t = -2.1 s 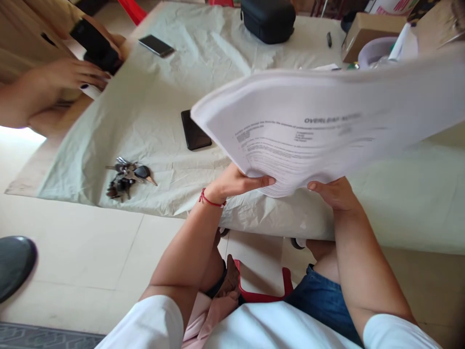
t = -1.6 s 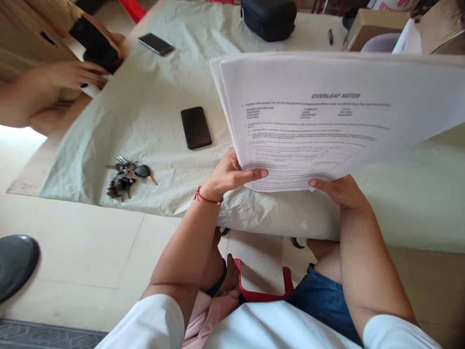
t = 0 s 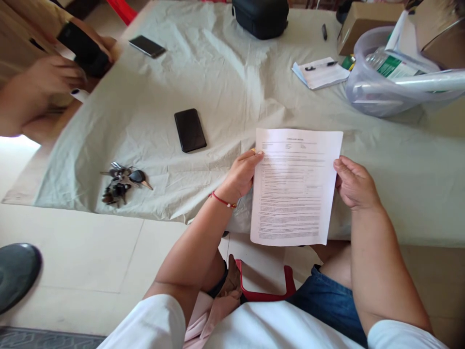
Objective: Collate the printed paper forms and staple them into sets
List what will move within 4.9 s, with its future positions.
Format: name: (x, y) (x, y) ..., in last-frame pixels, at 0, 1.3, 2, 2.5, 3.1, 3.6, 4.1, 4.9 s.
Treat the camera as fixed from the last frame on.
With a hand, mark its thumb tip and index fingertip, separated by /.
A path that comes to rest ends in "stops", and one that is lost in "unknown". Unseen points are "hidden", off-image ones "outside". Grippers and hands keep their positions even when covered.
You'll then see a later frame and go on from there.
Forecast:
stack of printed paper forms: (294, 187) (297, 217) (303, 222) (302, 226) (299, 239) (298, 241) (310, 229) (308, 229)
left hand: (267, 149)/(262, 157) (285, 177)/(276, 196) (291, 182)/(284, 198) (288, 185)/(281, 200) (278, 190)/(273, 202) (273, 187)/(266, 196) (270, 188)/(266, 196) (270, 190)/(269, 199)

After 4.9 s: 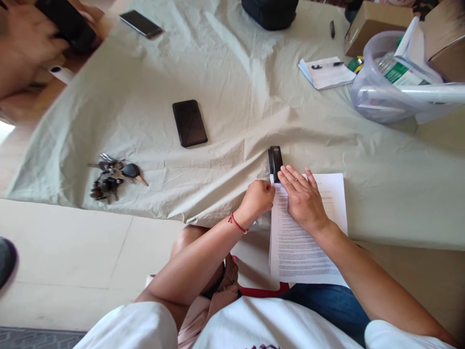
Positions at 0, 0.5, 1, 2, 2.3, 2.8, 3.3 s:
stack of printed paper forms: (309, 231) (308, 232) (293, 228) (296, 169) (292, 169) (285, 176) (280, 170)
sheaf of loose printed sheets: hidden hidden hidden hidden hidden (357, 137) (345, 143)
left hand: (271, 190)/(271, 200) (274, 191)/(269, 199) (289, 202)/(279, 208) (284, 159)/(281, 162) (272, 148)/(272, 154) (271, 158)/(270, 162) (266, 155)/(265, 156)
right hand: (290, 188)/(274, 173) (293, 185)/(274, 172) (334, 200)/(332, 191) (317, 162)/(320, 156) (315, 165)/(321, 159) (346, 151)/(351, 147) (334, 150)/(340, 148)

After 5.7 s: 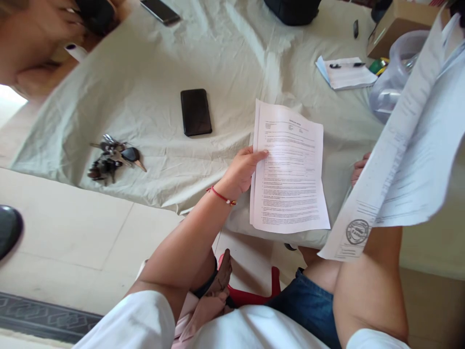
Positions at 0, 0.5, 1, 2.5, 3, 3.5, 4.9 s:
stack of printed paper forms: (288, 170) (289, 169) (289, 169) (289, 170) (289, 170) (287, 169) (274, 167)
sheaf of loose printed sheets: hidden hidden (414, 166) (410, 166) (396, 157) (379, 146) (322, 166)

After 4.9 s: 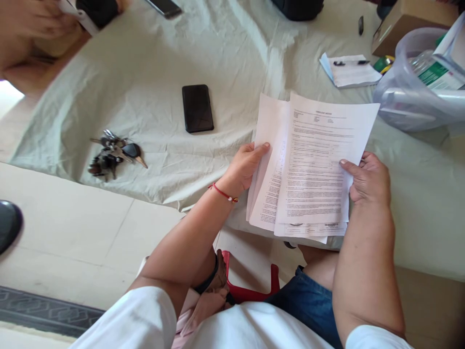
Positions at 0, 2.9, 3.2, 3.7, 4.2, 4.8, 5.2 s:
sheaf of loose printed sheets: (323, 165) (352, 156) (337, 164) (325, 166) (326, 166) (331, 164) (339, 158)
left hand: (274, 141)/(274, 150) (280, 155)/(273, 150) (284, 153)/(275, 148) (285, 148)/(276, 146) (273, 144)/(270, 149) (274, 143)/(272, 146) (278, 150)/(273, 147)
right hand: (337, 161)/(352, 154) (358, 149)/(364, 143) (345, 156)/(351, 148) (332, 159)/(343, 151) (333, 161)/(344, 150) (346, 163)/(355, 150) (353, 160)/(364, 147)

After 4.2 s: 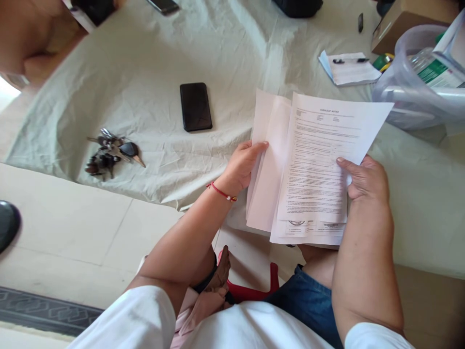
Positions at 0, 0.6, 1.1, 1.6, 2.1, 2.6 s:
stack of printed paper forms: (272, 163) (273, 160) (276, 160) (290, 165) (284, 164) (303, 159)
sheaf of loose printed sheets: (325, 165) (331, 163) (339, 157) hidden hidden hidden
left hand: (272, 143)/(270, 148) (273, 141)/(272, 145) (277, 149)/(272, 146) (277, 150)/(273, 144) (277, 149)/(273, 143) (283, 143)/(282, 144)
right hand: (332, 159)/(344, 148) (345, 161)/(354, 149) (352, 159)/(363, 146) unknown

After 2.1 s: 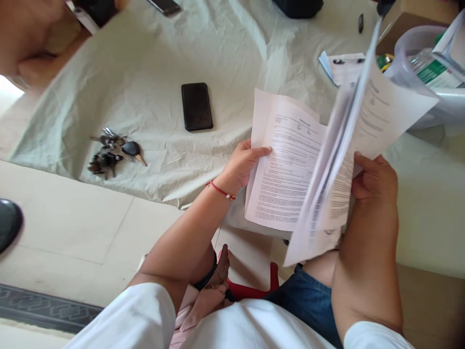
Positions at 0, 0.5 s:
stack of printed paper forms: (283, 163) (303, 158)

